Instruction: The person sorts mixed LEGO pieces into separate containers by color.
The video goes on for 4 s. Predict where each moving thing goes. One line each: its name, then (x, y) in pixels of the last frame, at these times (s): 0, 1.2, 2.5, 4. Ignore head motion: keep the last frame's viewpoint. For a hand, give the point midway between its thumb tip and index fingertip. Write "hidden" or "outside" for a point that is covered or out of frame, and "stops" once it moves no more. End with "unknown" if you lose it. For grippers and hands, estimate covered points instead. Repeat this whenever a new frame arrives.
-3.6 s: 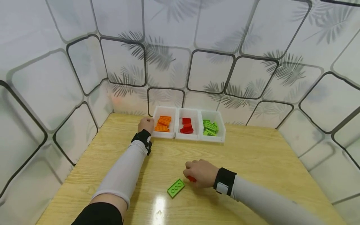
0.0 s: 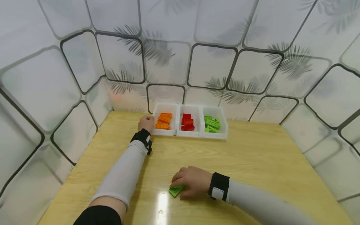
green LEGO brick: (177, 190) (188, 181) hidden hidden
right hand: (175, 191) (188, 179) (205, 119) (227, 122)

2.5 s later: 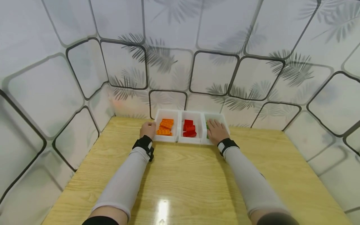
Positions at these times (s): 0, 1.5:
right hand: (207, 125) (229, 127)

